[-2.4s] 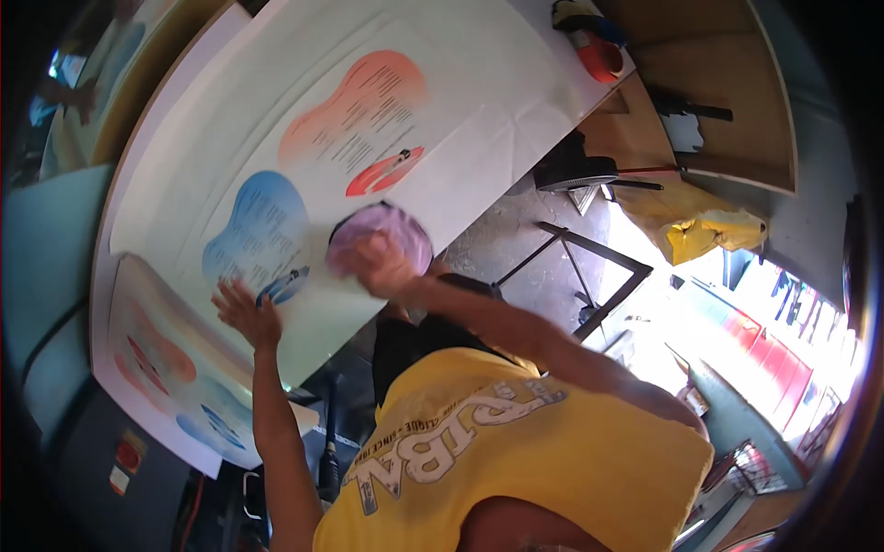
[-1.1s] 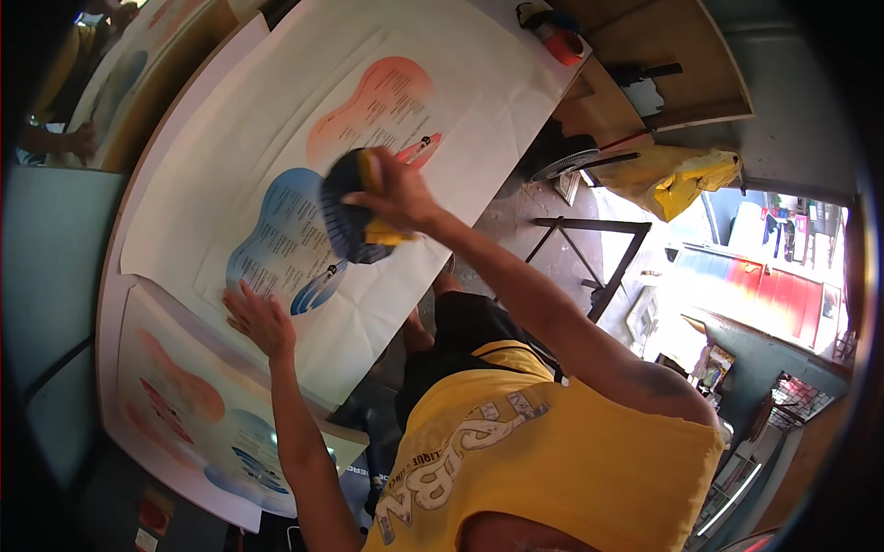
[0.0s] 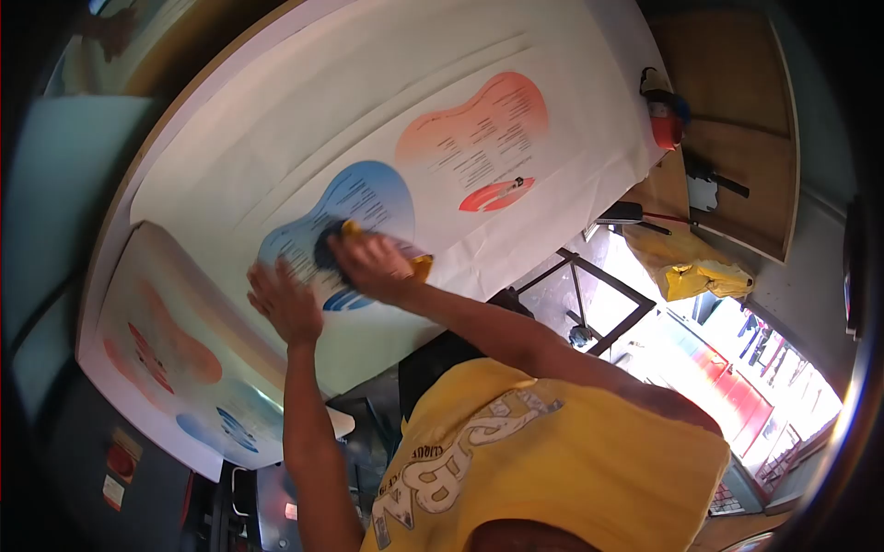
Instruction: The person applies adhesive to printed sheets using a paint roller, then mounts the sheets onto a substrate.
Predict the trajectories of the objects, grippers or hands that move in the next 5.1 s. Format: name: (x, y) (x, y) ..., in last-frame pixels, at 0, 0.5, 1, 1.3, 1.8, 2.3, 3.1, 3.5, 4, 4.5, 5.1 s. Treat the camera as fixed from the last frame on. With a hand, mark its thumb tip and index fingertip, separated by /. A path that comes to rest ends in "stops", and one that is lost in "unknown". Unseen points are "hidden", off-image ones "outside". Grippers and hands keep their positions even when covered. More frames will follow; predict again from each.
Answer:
blue, yellow and lilac wiping cloth: (366, 255) (552, 91) (474, 118) (559, 67) (474, 120) (348, 192) (271, 274) (279, 294) (335, 350) (336, 333) (329, 328)
left hand: (309, 284)/(278, 259) (314, 286)/(274, 262) (319, 287)/(277, 262) (321, 286)/(277, 263) (402, 275)/(384, 244) (446, 265)/(425, 229) (443, 265)/(423, 236) (443, 266)/(419, 232) (444, 272)/(418, 238) (306, 355)/(282, 343) (298, 340)/(266, 303)
right hand: (363, 251)/(348, 228) (537, 80)/(551, 64) (459, 120)/(452, 95) (542, 54)/(552, 35) (453, 118)/(455, 85) (336, 206)/(312, 176) (263, 292)/(238, 287) (278, 306)/(251, 306) (329, 362)/(315, 364) (318, 332)/(301, 331) (322, 339)/(308, 340)

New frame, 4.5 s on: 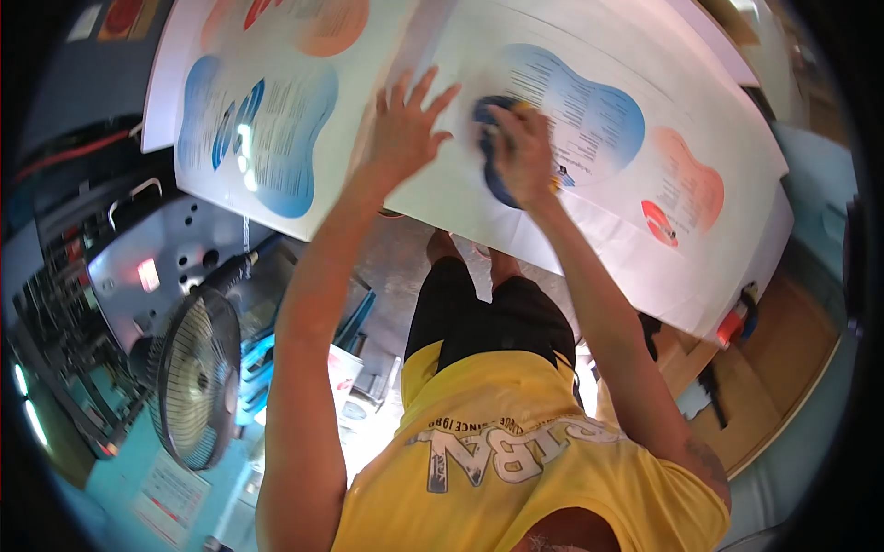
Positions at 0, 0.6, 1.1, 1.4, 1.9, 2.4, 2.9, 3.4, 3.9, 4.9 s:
blue, yellow and lilac wiping cloth: (511, 149) (484, 145) (603, 211) (669, 257) (694, 277) (488, 107) (676, 197) (726, 240) (504, 42) (707, 169)
left hand: (445, 133)/(466, 94) (440, 122)/(484, 66) (439, 124)/(487, 66) (438, 124)/(487, 67) (446, 129)/(485, 63) (450, 131)/(483, 67) (464, 141)/(479, 59) (457, 142)/(471, 57) (450, 144)/(466, 60) (464, 141)/(471, 54)
right hand: (495, 130)/(494, 109) (464, 145)/(460, 129) (597, 200)/(600, 191) (667, 245)/(675, 237) (705, 268)/(712, 266) (462, 100)/(475, 82) (672, 187)/(682, 178) (732, 228)/(738, 228) (483, 41)/(484, 23) (703, 158)/(709, 149)

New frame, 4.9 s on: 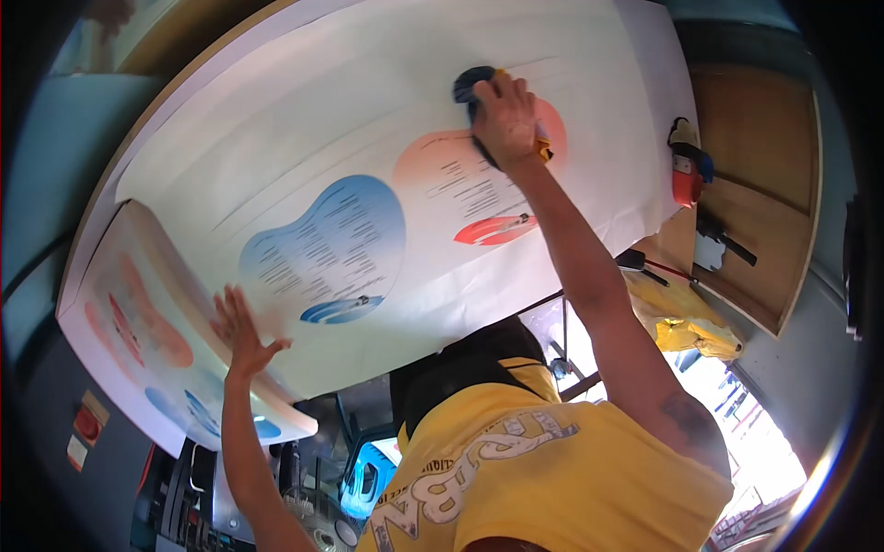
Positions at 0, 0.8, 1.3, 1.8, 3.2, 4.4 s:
blue, yellow and lilac wiping cloth: (497, 115) (266, 262) (235, 265) (294, 329) (357, 268) (583, 212)
left hand: (293, 344)/(233, 289) (289, 348)/(236, 293) (287, 342)/(227, 299) (284, 339)/(221, 304) (292, 352)/(237, 293) (291, 331)/(242, 325)
right hand: (484, 105)/(478, 92) (263, 269)/(240, 265) (228, 274)/(209, 271) (295, 340)/(266, 342) (350, 278)/(328, 261) (580, 168)/(601, 158)

